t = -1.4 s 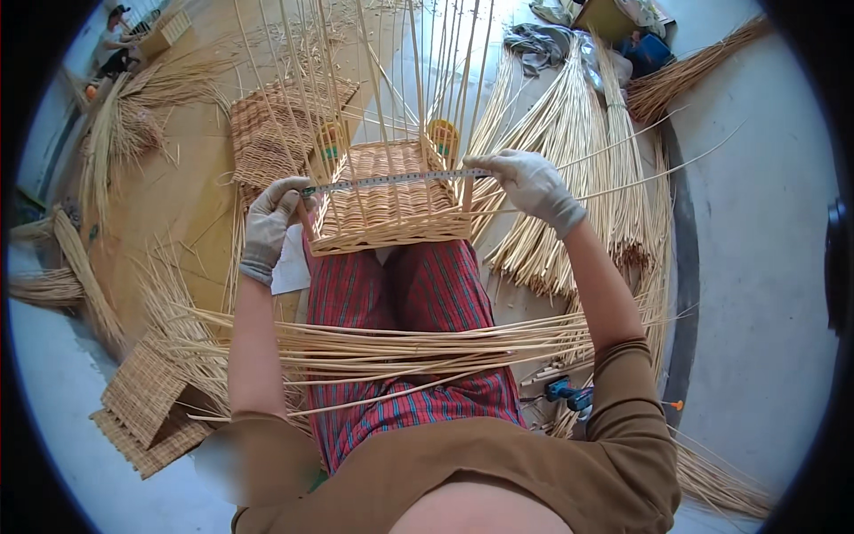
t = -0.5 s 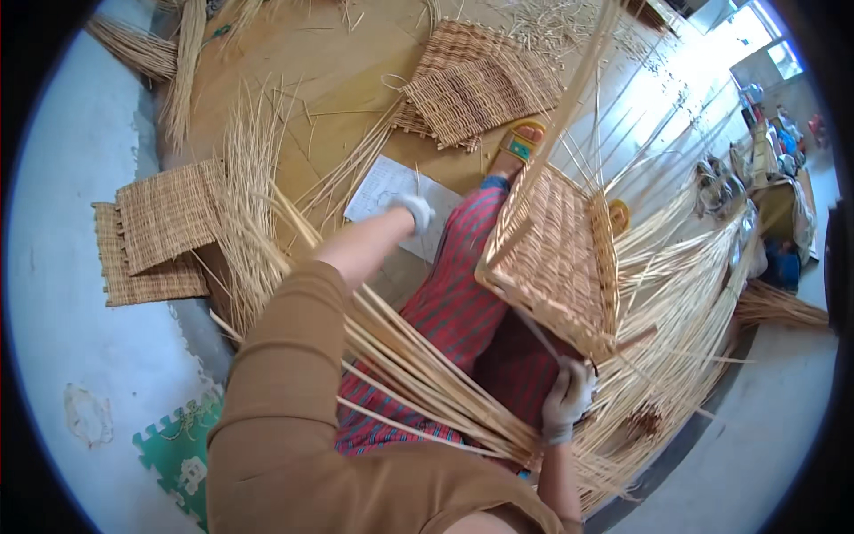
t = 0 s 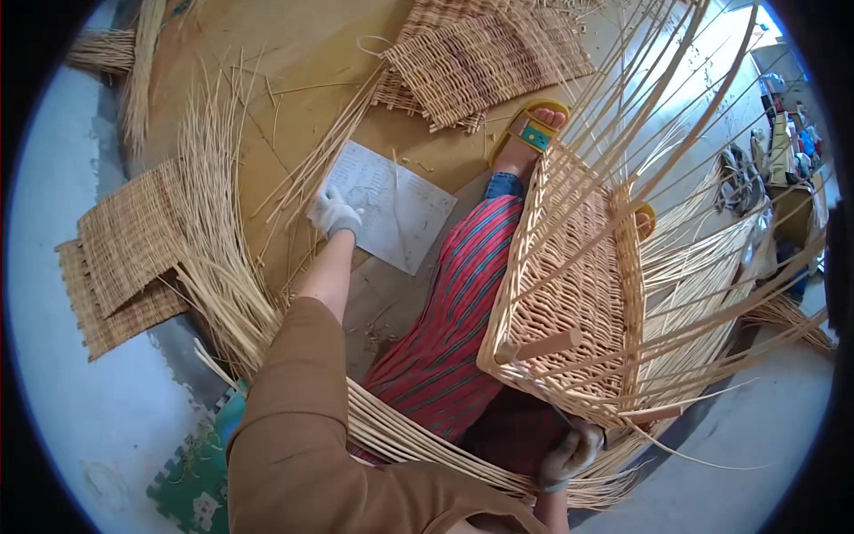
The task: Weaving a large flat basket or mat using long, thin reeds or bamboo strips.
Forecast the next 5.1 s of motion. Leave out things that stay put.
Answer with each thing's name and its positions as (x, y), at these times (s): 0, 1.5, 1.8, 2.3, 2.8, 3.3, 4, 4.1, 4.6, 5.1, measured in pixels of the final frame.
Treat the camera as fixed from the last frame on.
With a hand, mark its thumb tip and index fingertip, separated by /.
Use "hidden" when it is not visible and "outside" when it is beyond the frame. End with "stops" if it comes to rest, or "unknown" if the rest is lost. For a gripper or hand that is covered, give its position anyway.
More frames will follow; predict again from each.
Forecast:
unfinished wicker basket: (571, 287) (571, 287) (571, 287) (571, 287) (571, 287) (584, 321) (585, 334) (591, 335) (587, 342) (620, 398)
tape measure: (576, 434) (581, 420) (595, 446) (608, 422) (605, 431) (674, 440) (668, 424) (670, 425) (671, 422) (486, 496)
white paper sheet: (384, 207) (285, 223) stops
left hand: (354, 207)/(328, 194) (387, 196)/(396, 187) (458, 321)/(470, 286) (443, 272)/(442, 259) (434, 263)/(430, 247) (528, 268)/(553, 235) (505, 247)/(527, 232) (518, 247)/(542, 234) (518, 238)/(544, 230) (601, 403)/(646, 397)
right hand: (576, 434)/(574, 421) (577, 416)/(578, 410) (590, 419)/(594, 417) (601, 397)/(605, 393) (597, 412)/(600, 406) (669, 393)/(683, 373) (662, 377)/(663, 359) (663, 377)/(664, 357) (665, 376)/(669, 351) (480, 466)/(476, 444)

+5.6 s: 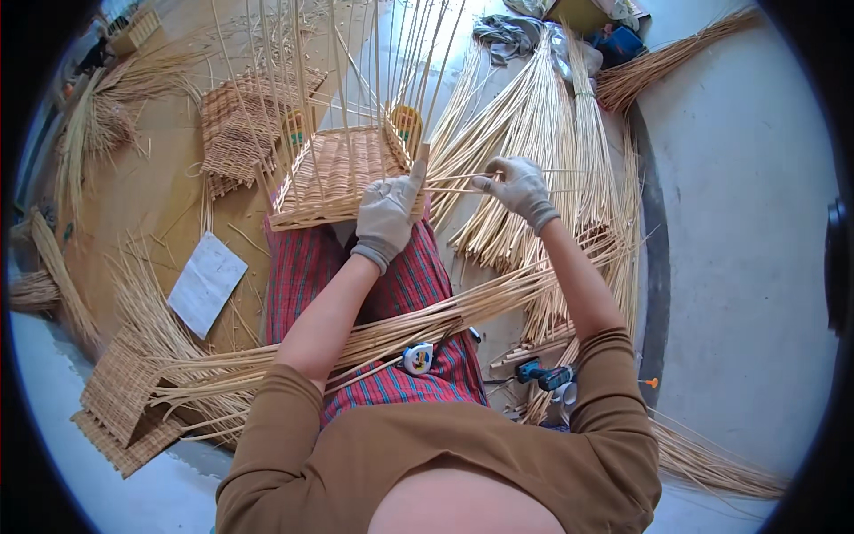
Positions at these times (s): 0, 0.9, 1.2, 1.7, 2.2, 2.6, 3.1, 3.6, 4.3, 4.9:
long thin reed: hidden hidden hidden hidden hidden hidden (303, 330) (306, 250) (476, 204) (491, 167)
left hand: (417, 200)/(423, 159) (320, 163)/(333, 171) (453, 110)/(430, 71) (233, 175)/(278, 191) (287, 179)/(290, 174) (312, 175)/(298, 171) (287, 203)/(277, 185) (288, 270)/(295, 265) (290, 219)/(284, 200) (329, 198)/(330, 202)
right hand: (473, 183)/(489, 175) (402, 184)/(428, 175) (413, 169)/(430, 163) (426, 161)/(441, 162) (342, 224)/(359, 179) (351, 221)/(354, 195) (370, 320)/(376, 312) (362, 251)/(357, 226) (462, 203)/(465, 202) (448, 181)/(450, 182)

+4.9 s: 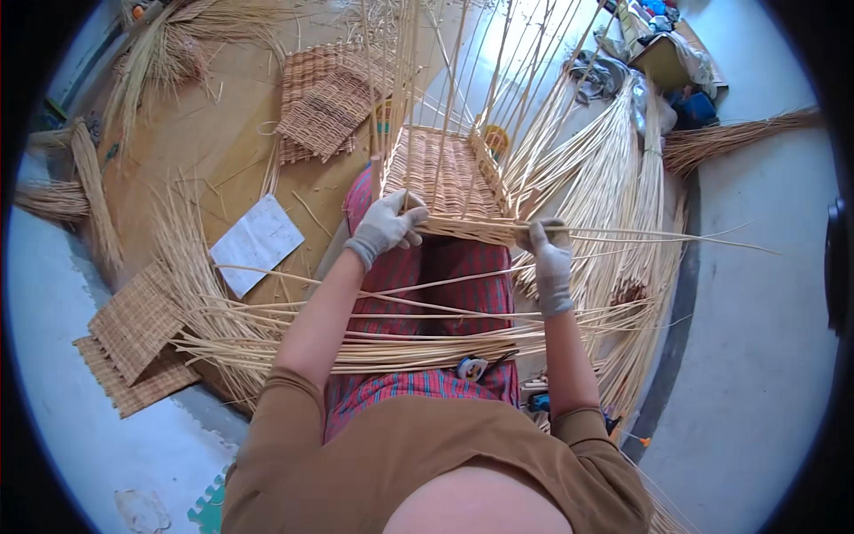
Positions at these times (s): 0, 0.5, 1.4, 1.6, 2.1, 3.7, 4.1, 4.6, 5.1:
long thin reed: (587, 231) (514, 200) (535, 119) (575, 236) (621, 222) stops
long thin reed: hidden hidden hidden (447, 280) (420, 289) (455, 352) (512, 227) (410, 103) (444, 105)
left hand: (422, 207)/(421, 210) (421, 202)/(416, 213) (474, 204)/(467, 218) (474, 208)/(466, 220) (375, 254)/(380, 239) (365, 158)/(377, 194) (349, 162)/(387, 193) (401, 210)/(390, 206) (401, 205)/(387, 203)
right hand: (536, 222)/(538, 224) (530, 192)/(540, 174) (499, 145)/(527, 107) (563, 229)/(565, 220) (450, 288)/(456, 285) (403, 283)/(414, 293) (465, 222)/(479, 217) (424, 154)/(421, 113) (425, 127)/(424, 116)

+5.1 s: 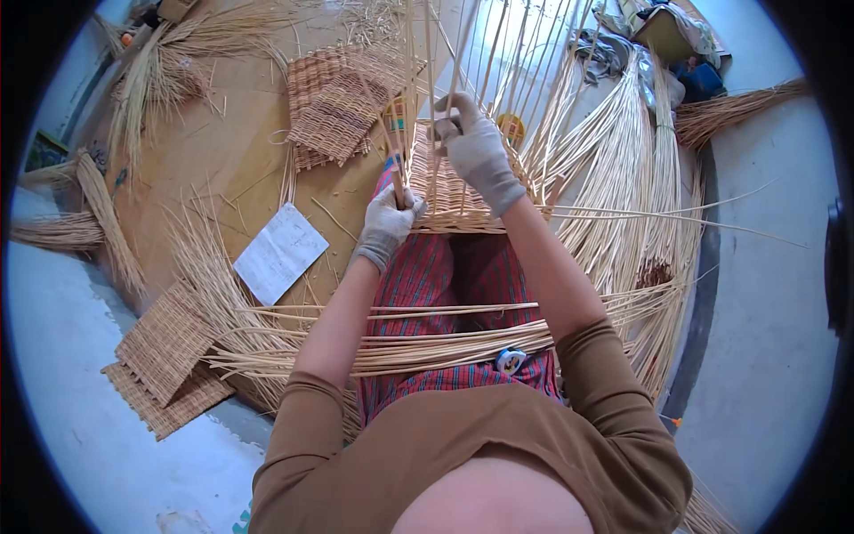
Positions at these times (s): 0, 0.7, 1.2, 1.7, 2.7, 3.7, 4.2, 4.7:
unfinished wicker basket: (460, 180) (465, 178) (462, 179) (457, 177) (459, 174) (477, 209) (453, 213) (431, 214)
long thin reed: (451, 100) (585, 204) (596, 209) (491, 87) (559, 161) hidden hidden hidden
left hand: (418, 205)/(404, 205) (430, 191)/(400, 206) (405, 181)/(393, 187) (460, 195)/(456, 208) (530, 198)/(516, 198) (416, 255)/(425, 239) (530, 357)/(564, 318) (487, 416)/(542, 401)
right hand: (435, 126)/(433, 115) (510, 201)/(517, 199) (552, 209)/(559, 208) (489, 115)/(506, 69) (551, 145)/(550, 135) (538, 264)/(564, 248) (586, 273)/(607, 256) (574, 239)/(573, 238)

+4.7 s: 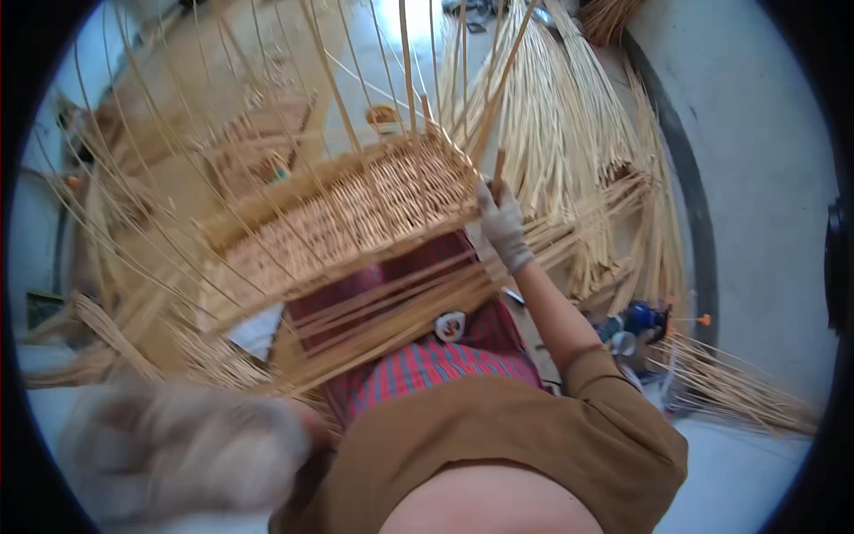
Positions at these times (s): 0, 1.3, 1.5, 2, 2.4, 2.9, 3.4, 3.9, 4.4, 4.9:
unfinished wicker basket: (344, 224) (352, 204) stops
long thin reed: hidden hidden hidden (354, 299) (354, 299) (378, 292) (423, 260) (408, 243) (461, 233) (508, 162)
left hand: (237, 362)/(237, 340) (217, 187)/(212, 183) (230, 141)/(220, 123) (244, 389)/(246, 373) (275, 475)/outside (358, 313)/(353, 307) (351, 304)/(345, 300) (343, 292)/(342, 283) (361, 288)/(369, 278) (377, 220)/(375, 225)
right hand: (480, 187)/(485, 187) (449, 170)/(455, 172) (450, 171)/(457, 173) (448, 175)/(470, 157) (420, 277)/(416, 269) (395, 287)/(399, 281) (375, 360)/(378, 347) (369, 376)/(371, 363) (523, 209)/(509, 207) (550, 147)/(549, 145)

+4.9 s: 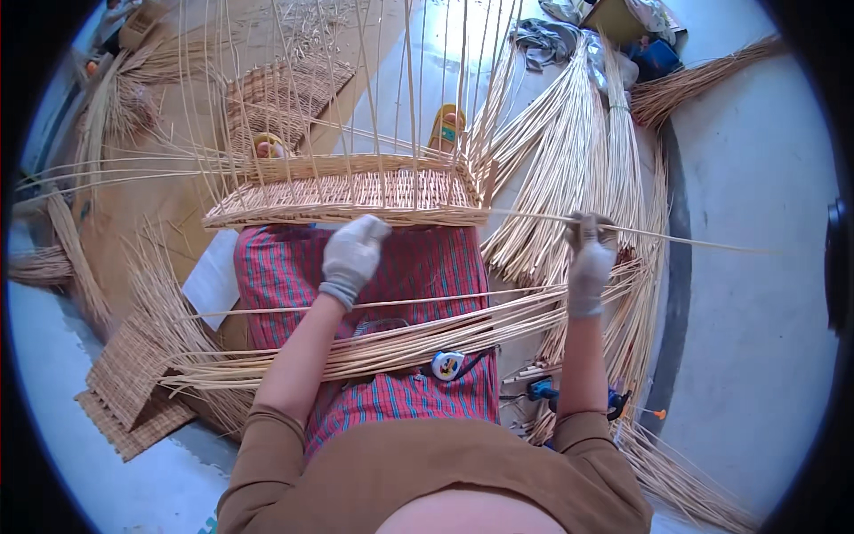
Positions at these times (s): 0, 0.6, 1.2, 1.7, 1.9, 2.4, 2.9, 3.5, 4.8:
long thin reed: (547, 218) (583, 222) (536, 206) (558, 184) (559, 195) (426, 200) (390, 162) hidden hidden
long thin reed: (400, 302) (400, 302) (400, 302) (400, 302) (400, 302) (400, 302) (400, 302) (390, 294) (570, 192)
left hand: (389, 228)/(384, 231) (460, 205)/(454, 206) (454, 205)/(448, 206) (465, 228)/(482, 182) (464, 226)/(484, 182) (479, 215)/(480, 189) (431, 167)/(425, 156) (362, 307)/(361, 298) (417, 206)/(417, 194)
right hand: (590, 217)/(589, 214) (545, 215)/(545, 212) (524, 188)/(532, 183) (553, 185)/(527, 173) (557, 196)/(538, 191) (455, 201)/(451, 195) (458, 203)/(481, 192) (477, 191)/(491, 182) (505, 201)/(507, 200)

